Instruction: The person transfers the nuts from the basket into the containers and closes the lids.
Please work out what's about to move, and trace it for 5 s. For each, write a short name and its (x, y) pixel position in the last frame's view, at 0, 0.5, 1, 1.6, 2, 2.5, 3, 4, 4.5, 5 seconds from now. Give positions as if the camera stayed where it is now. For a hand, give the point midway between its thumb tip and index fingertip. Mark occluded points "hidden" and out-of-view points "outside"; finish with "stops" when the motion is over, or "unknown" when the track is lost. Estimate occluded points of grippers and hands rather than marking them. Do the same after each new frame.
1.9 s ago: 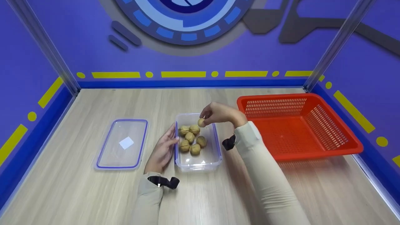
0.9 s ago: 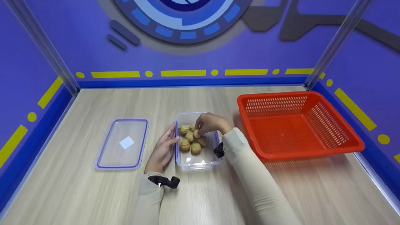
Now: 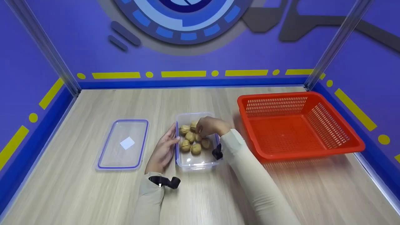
clear plastic lid with blue rim: (123, 144) (123, 144) (123, 144) (123, 144) (123, 144) (123, 144) (124, 145) (124, 142) (133, 136) (151, 131)
left hand: (180, 133) (181, 133) (173, 129) (133, 122) (112, 123) (105, 133) (105, 138) (106, 136) (113, 131) (130, 125)
right hand: (201, 139) (200, 135) (195, 120) (196, 103) (180, 114) (156, 134) (149, 142) (150, 137) (161, 133) (178, 126)

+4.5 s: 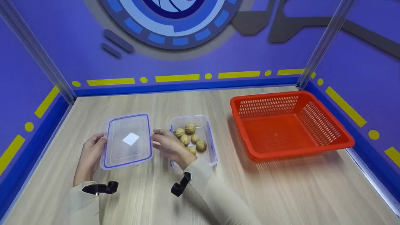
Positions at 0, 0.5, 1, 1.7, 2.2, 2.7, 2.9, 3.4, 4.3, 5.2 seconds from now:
clear plastic lid with blue rim: (127, 141) (145, 135) (169, 133) (189, 132) (191, 128) (190, 119) (191, 115) (189, 118) (191, 127) (192, 134)
left hand: (108, 137) (125, 131) (147, 127) (170, 130) (172, 128) (170, 120) (170, 119) (168, 122) (168, 126) (172, 131)
right hand: (155, 136) (172, 129) (191, 127) (210, 127) (212, 127) (215, 119) (216, 116) (214, 117) (215, 122) (211, 129)

